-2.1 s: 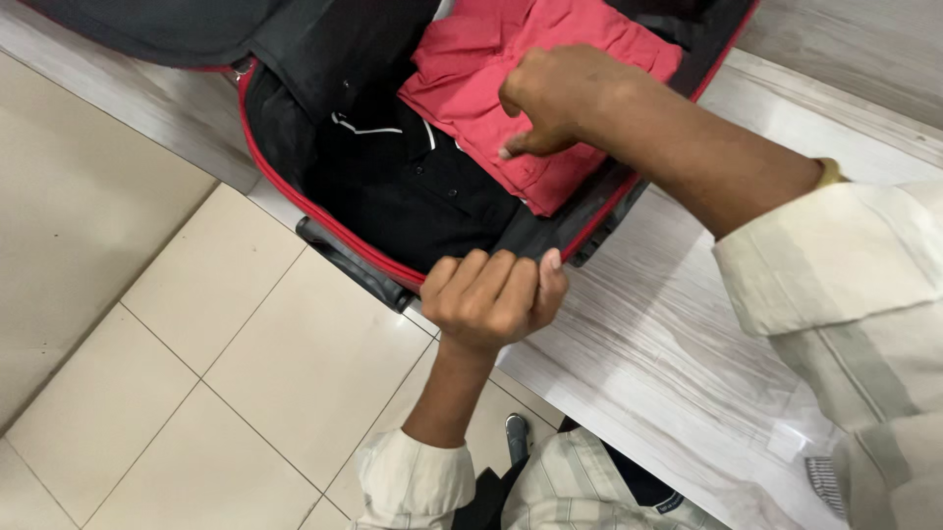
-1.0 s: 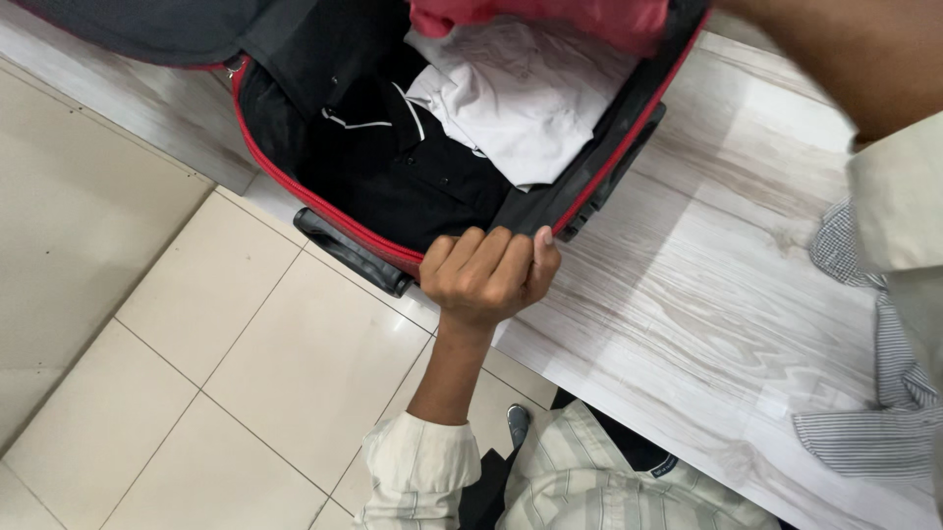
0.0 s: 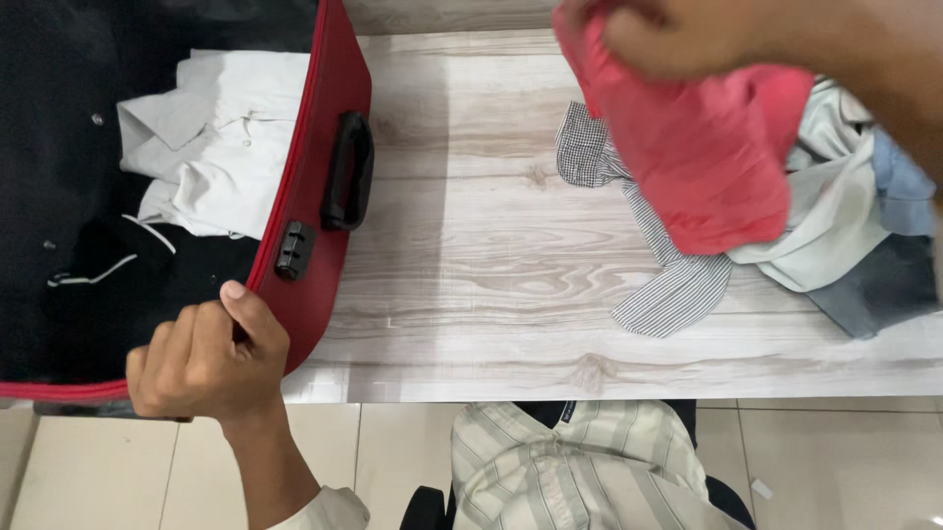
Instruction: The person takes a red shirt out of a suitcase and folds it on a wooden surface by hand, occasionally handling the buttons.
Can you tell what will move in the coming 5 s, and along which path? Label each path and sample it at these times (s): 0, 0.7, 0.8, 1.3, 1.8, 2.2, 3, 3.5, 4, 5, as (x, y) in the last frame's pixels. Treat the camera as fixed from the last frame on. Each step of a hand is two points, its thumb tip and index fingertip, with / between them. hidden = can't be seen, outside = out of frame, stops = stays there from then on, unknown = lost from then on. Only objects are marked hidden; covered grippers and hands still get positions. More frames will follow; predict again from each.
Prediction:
red button-up shirt: hidden (598, 209) (594, 207) (596, 202) (597, 203) (597, 200) (593, 200) (597, 193) stops
left hand: (215, 279)/(236, 336) (586, 173)/(581, 170) (594, 157)/(580, 151) (558, 164)/(555, 158) (551, 152)/(538, 136) (559, 147)/(552, 139) (542, 122)/(537, 118) (578, 162)/(564, 157) (570, 174)/(563, 154) (559, 150)/(555, 156)

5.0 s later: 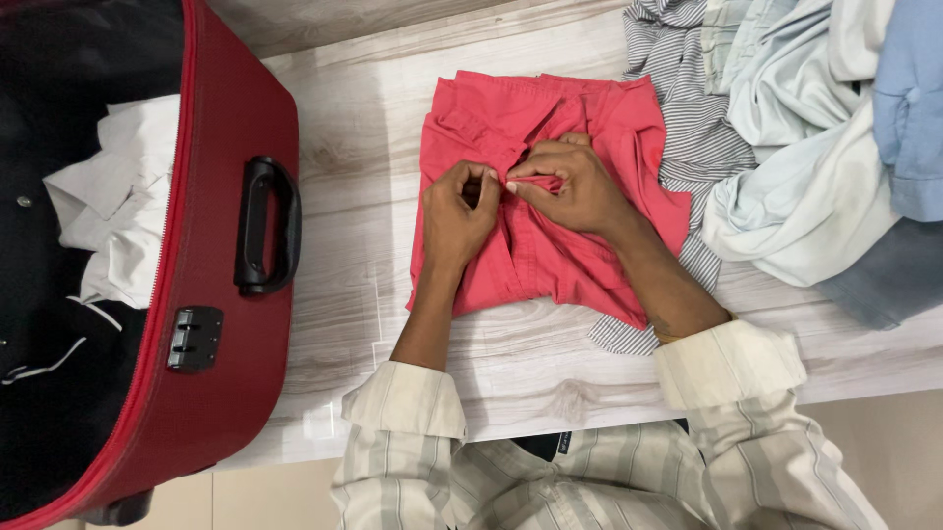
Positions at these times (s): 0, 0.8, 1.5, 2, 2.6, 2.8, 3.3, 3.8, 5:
red button-up shirt: (539, 211) (541, 178) (554, 146) (559, 146) (613, 97) (591, 144) (599, 137) (595, 269) (532, 231)
left hand: (492, 172)/(492, 177) (429, 138)/(430, 141) (524, 202)/(503, 160) (490, 184)/(450, 156) (421, 87)/(422, 89) (432, 113)/(393, 89) (460, 117)/(453, 122) (439, 271)/(423, 269) (506, 168)/(488, 159)
right hand: (513, 191)/(513, 179) (516, 253)/(519, 245) (587, 108)/(580, 113) (641, 116)/(628, 85) (754, 88)/(739, 104) (762, 92)/(783, 90) (679, 164)/(687, 161) (739, 275)/(742, 285) (518, 155)/(497, 143)

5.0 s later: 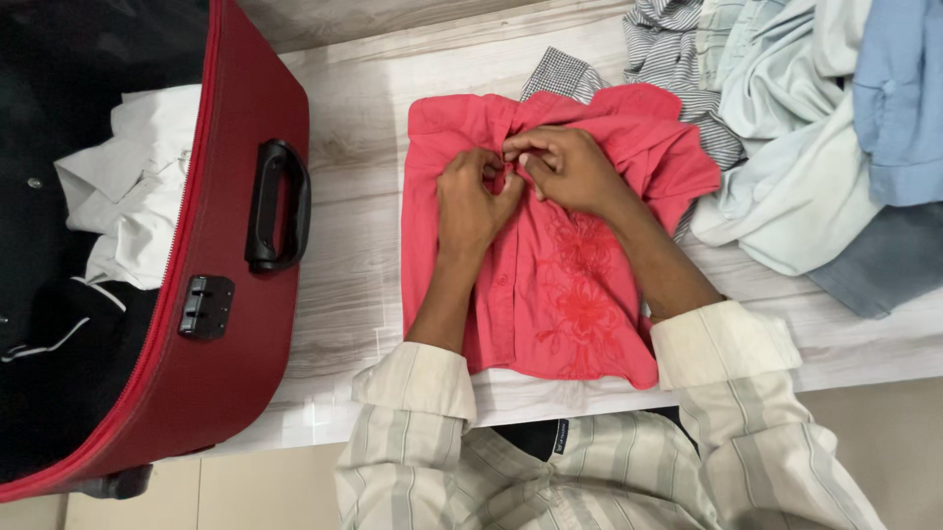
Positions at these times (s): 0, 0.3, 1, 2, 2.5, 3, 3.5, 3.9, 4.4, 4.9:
left hand: (514, 173)/(497, 165) (504, 165)/(498, 162) (500, 169)/(499, 165) (517, 172)/(491, 173) (502, 172)/(492, 165) (500, 169)/(472, 146) (497, 171)/(477, 151) (479, 155)/(464, 148) (477, 152)/(461, 157) (517, 192)/(494, 197)
right hand: (526, 161)/(506, 149) (520, 174)/(517, 154) (521, 173)/(524, 168) (519, 188)/(518, 172) (518, 177)/(517, 166) (520, 172)/(520, 164) (518, 193)/(510, 187) (523, 197)/(507, 175) (506, 219)/(501, 200) (516, 195)/(511, 179)

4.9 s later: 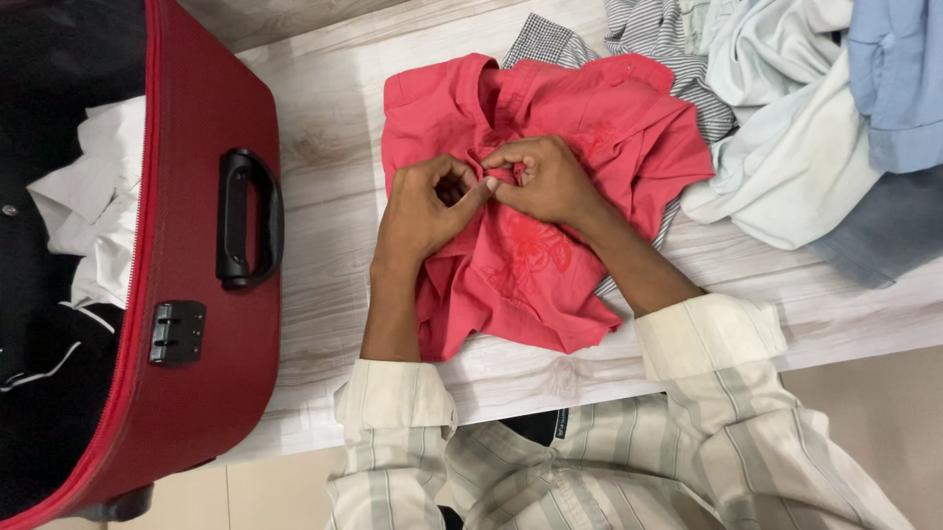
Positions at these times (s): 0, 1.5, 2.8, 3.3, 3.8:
red button-up shirt: (525, 221) (522, 221) (585, 270) (553, 281) (501, 188)
left hand: (491, 185)/(468, 191) (460, 172)/(462, 170) (317, 431)/(295, 413) (483, 208)/(442, 190) (46, 161)/(75, 166)

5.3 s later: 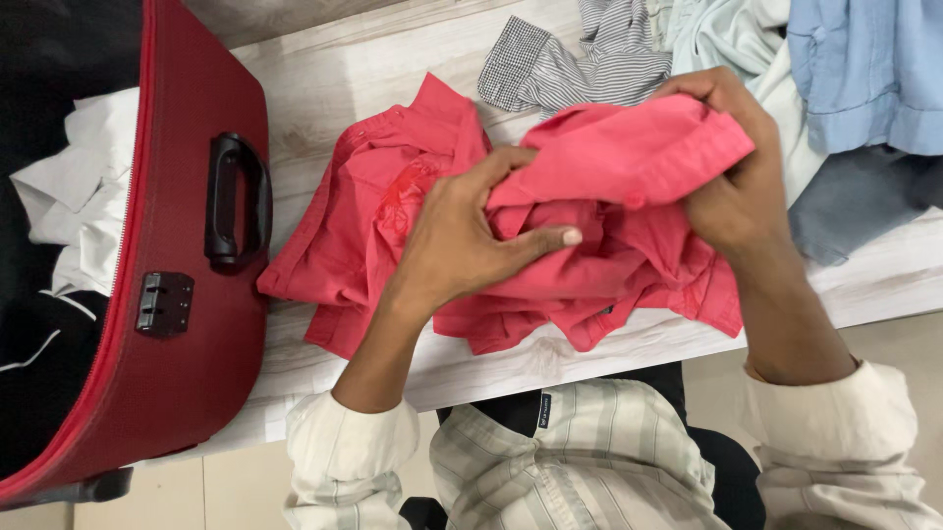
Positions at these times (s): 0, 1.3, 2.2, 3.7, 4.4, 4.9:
red button-up shirt: (530, 228) (489, 220) (479, 218) (489, 221) stops
left hand: (529, 205)/(528, 157) (470, 166)/(481, 145) (386, 163)/(406, 115) (461, 131)/(474, 116) (456, 171)/(458, 170) (450, 138)/(469, 122)
right hand: (653, 136)/(657, 105) (557, 95)/(553, 79) (511, 134)/(496, 127) (569, 101)/(566, 79) (531, 111)/(530, 107) (522, 116)/(528, 112)

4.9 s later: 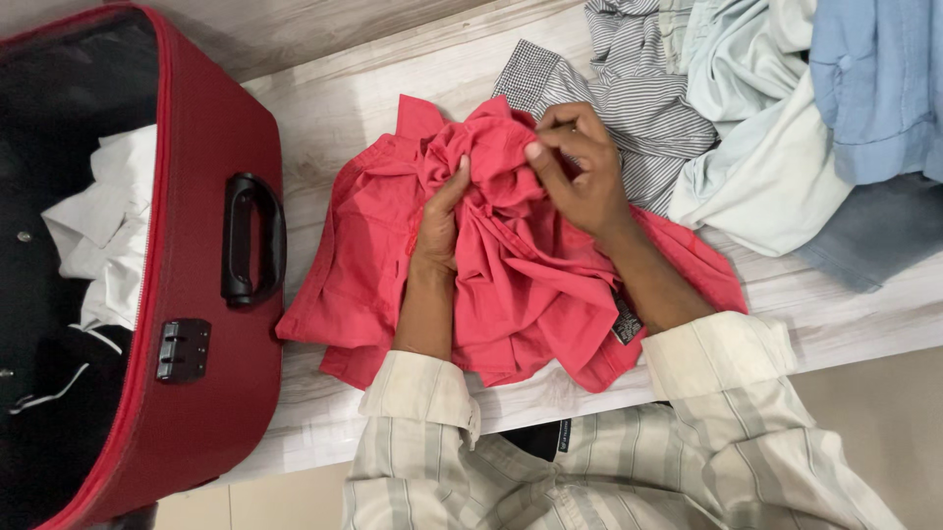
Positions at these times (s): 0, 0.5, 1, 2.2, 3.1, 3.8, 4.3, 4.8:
left hand: (458, 164)/(476, 147) (445, 151)/(481, 146) (462, 161)/(452, 148) (499, 163)/(504, 156) (498, 165)/(509, 168) (497, 169)/(508, 172) (496, 168)/(509, 176) (492, 169)/(503, 164)
right hand: (531, 147)/(537, 142) (524, 196)/(513, 144) (656, 99)/(644, 95) (523, 176)/(518, 149) (529, 173)/(525, 160) (516, 175)/(518, 159) (541, 184)/(513, 175) (523, 184)/(528, 150)

